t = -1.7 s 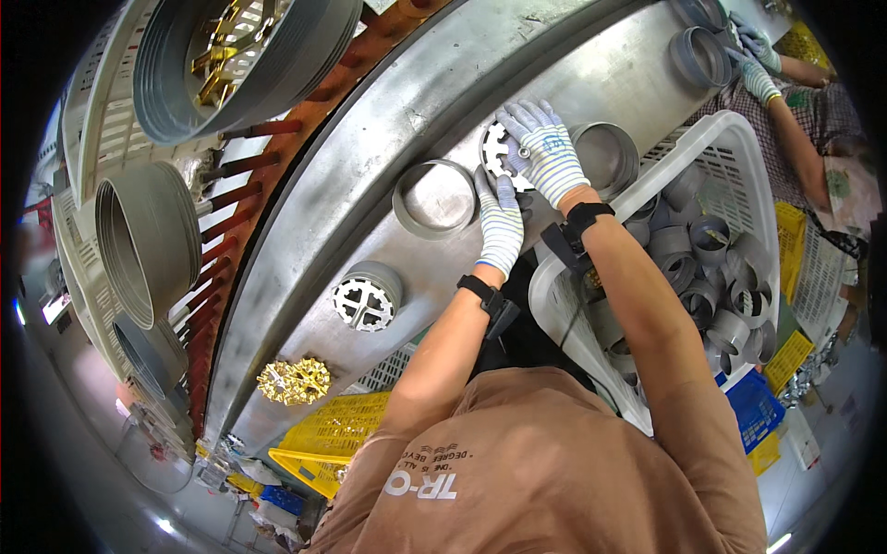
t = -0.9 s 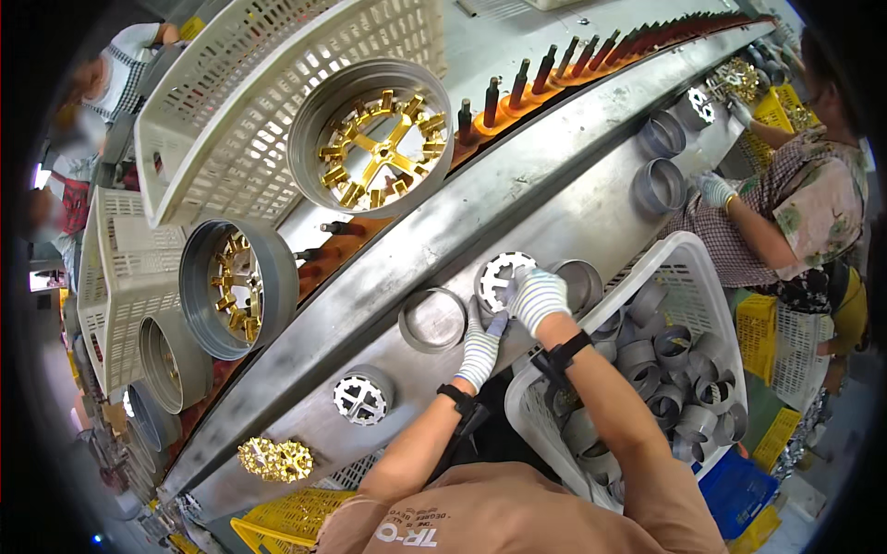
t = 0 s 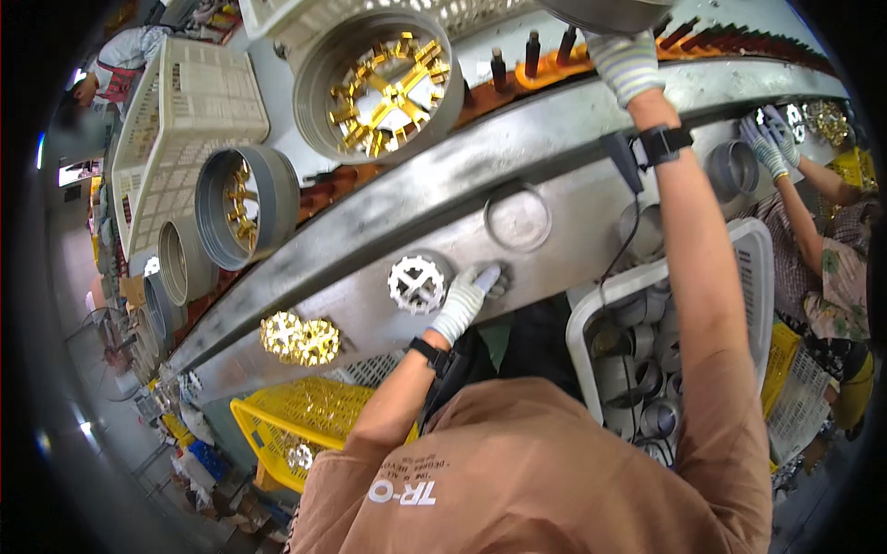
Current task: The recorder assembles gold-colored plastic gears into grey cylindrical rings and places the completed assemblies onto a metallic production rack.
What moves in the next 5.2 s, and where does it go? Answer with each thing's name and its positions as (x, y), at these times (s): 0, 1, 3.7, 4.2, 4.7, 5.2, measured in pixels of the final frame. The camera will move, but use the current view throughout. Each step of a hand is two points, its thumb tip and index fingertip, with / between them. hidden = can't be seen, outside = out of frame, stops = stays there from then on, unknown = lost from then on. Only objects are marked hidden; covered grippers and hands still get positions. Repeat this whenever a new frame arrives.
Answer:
grey ring with gear insert: (606, 11) (339, 151) (339, 151) (339, 151) (339, 151) hidden
blue-grey ring with gear insert: (419, 283) (419, 283) (294, 106) (206, 219) (190, 249) (157, 280)
gold plastic gear: (317, 341) (317, 341) (362, 299) (329, 313) (283, 330) (336, 327)
left hand: (493, 271)/(499, 267) (318, 365)/(312, 373) (390, 293)/(382, 282) (363, 321)/(358, 307) (324, 347)/(309, 333) (446, 330)/(457, 318)
right hand: (588, 34)/(589, 20) (484, 314)/(488, 305) (351, 142)/(325, 124) (244, 209)/(244, 189) (237, 255)/(235, 239) (537, 295)/(543, 273)

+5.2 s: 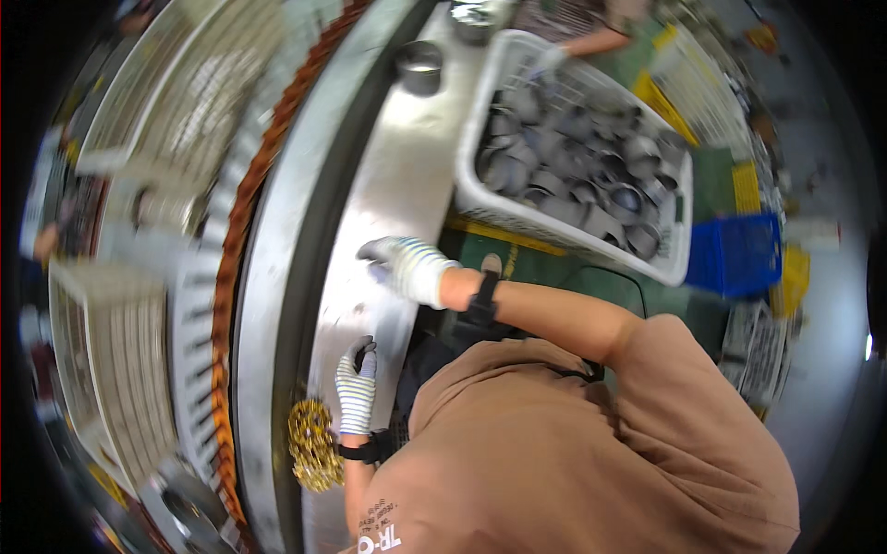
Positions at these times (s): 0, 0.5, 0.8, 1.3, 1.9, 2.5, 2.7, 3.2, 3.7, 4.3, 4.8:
grey cylindrical ring: hidden (573, 185) (554, 186) (475, 43) (403, 48) (472, 0) stops
grey cylindrical ring: hidden (613, 209) (609, 203) (590, 64) (450, 34) (507, 4) stops
grey cylindrical ring: hidden hidden hidden hidden hidden (637, 130) (640, 132) (638, 93) (640, 65) (467, 29) (494, 37)
grey cylindrical ring: hidden hidden hidden hidden hidden (612, 79) (611, 80) (612, 82) (590, 35) (429, 62) (418, 79)
left hand: (370, 355)/(369, 341) (587, 204)/(573, 202) (595, 215)/(580, 212) (492, 59)/(485, 50) (406, 64)/(418, 57) (589, 89)/(593, 71) (592, 84)/(599, 69) (591, 80)/(595, 65) (585, 46)/(574, 40) (403, 59)/(391, 80) (405, 90)/(383, 87)
right hand: (373, 270)/(365, 256) (650, 254)/(651, 242) (607, 228)/(615, 209) (607, 71)/(600, 78) (445, 41)/(441, 42) (629, 123)/(622, 141) (632, 126)/(627, 134) (633, 92)/(624, 92) (623, 67)/(619, 68) (464, 40)/(458, 45) (480, 45)/(479, 51)

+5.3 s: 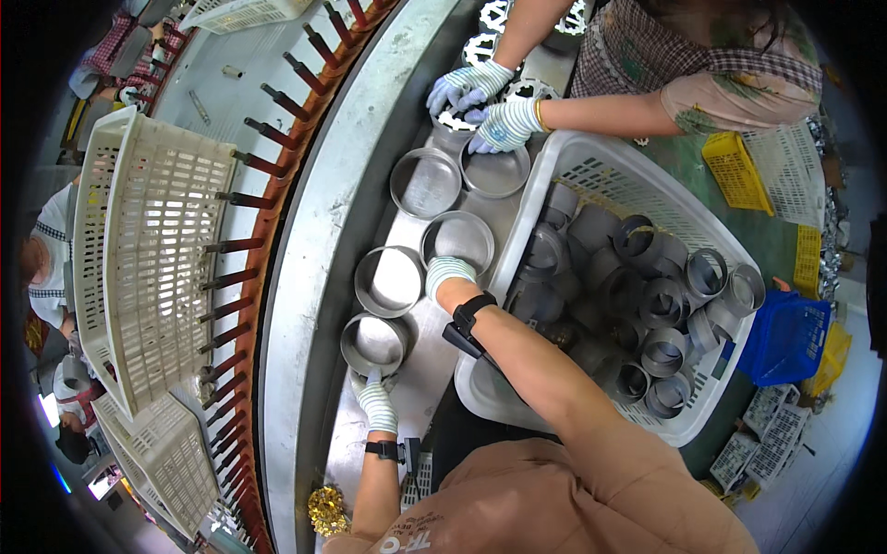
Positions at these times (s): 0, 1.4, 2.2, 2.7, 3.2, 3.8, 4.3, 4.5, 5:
grey cylindrical ring: (457, 245) (551, 169) stops
grey cylindrical ring: (374, 343) (406, 313) (421, 298) (405, 309) (382, 331) (442, 208) stops
left hand: (378, 369)/(355, 362) (420, 345)/(391, 326) (424, 333)/(398, 317) (417, 344)/(390, 325) (396, 364)/(370, 353) (458, 289)/(419, 263) (421, 343)/(399, 321) (421, 336)/(417, 322) (450, 292)/(455, 300)
right hand: (433, 282)/(431, 279) (351, 6)/outside (628, 71)/(627, 67) (373, 25)/(377, 22) (445, 18)/(443, 5) (465, 20)/outside (291, 155)/(301, 142) (385, 40)/(386, 35) outside

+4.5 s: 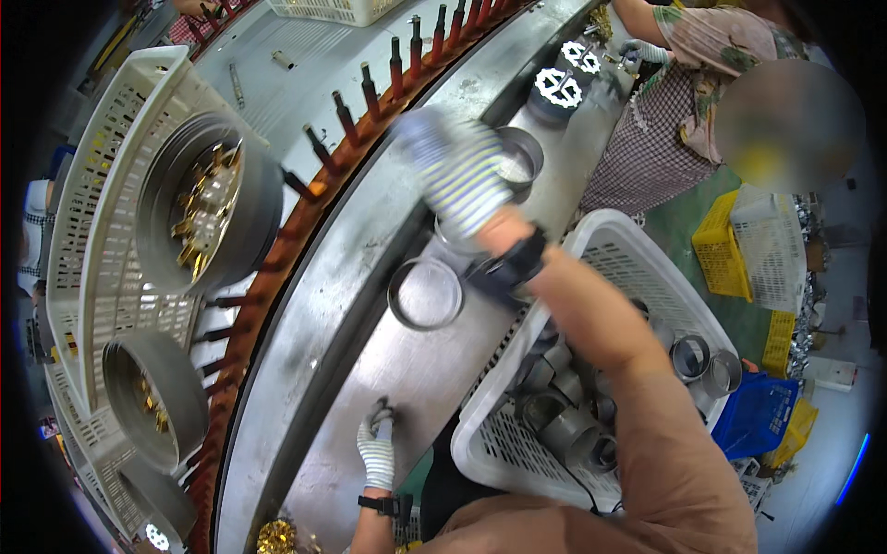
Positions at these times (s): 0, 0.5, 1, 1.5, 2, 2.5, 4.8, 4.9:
grey cylindrical ring: (425, 294) (425, 294) (425, 294) (425, 294) (425, 294) (425, 294) (458, 224) (455, 219)
grey cylindrical ring: hidden hidden hidden hidden hidden (576, 415) (517, 206) (516, 201)
blue-grey cylindrical ring: hidden hidden hidden hidden hidden (648, 410) (523, 211) (523, 205)
left hand: (388, 416)/(383, 402) (418, 375)/(422, 383) (418, 369)/(422, 374) (403, 415)/(402, 402) (448, 372)/(451, 364) (578, 424)/(571, 380) (450, 239)/(450, 251) (451, 238)/(448, 248)
right hand: (412, 128)/(409, 122) (559, 74)/(563, 64) (400, 151)/(376, 136) (232, 265)/(229, 254) (562, 326)/(557, 309) (653, 430)/(672, 418) (509, 224)/(504, 226) (513, 219)/(510, 219)

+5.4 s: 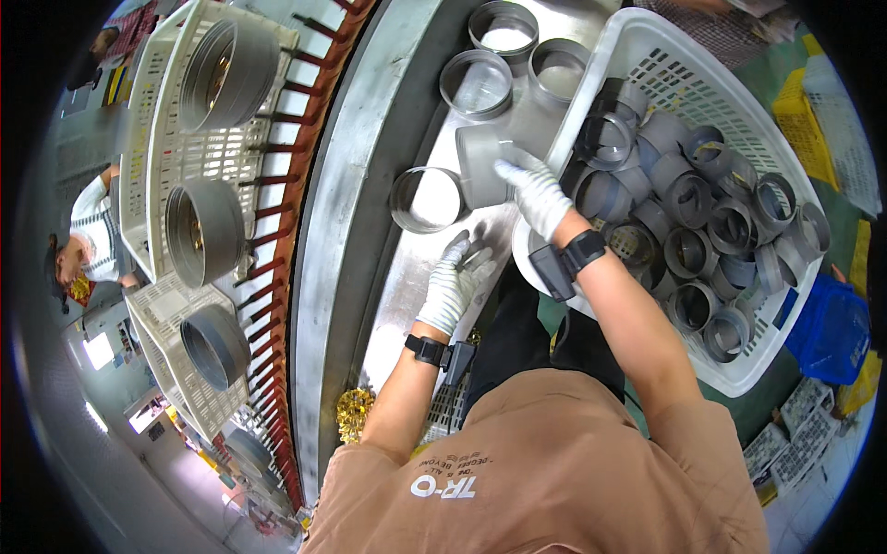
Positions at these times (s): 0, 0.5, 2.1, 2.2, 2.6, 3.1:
grey cylindrical ring: (427, 199) (427, 199) (428, 152) (414, 161) (435, 129) (464, 89)
grey cylindrical ring: (500, 128) (535, 72) stops
blue-grey cylindrical ring: (488, 163) hidden (616, 119) (582, 112) (528, 124) (524, 146)
left hand: (458, 245)/(464, 239) (420, 170)/(420, 158) (432, 184)/(437, 185) (414, 196)/(424, 197) (427, 155)/(434, 159) (448, 131)/(414, 129)
right hand: (491, 165)/(482, 155) (494, 122)/(493, 111) (652, 129)/(644, 72) (616, 118)/(604, 65) (551, 116)/(536, 79) (556, 145)/(555, 158)

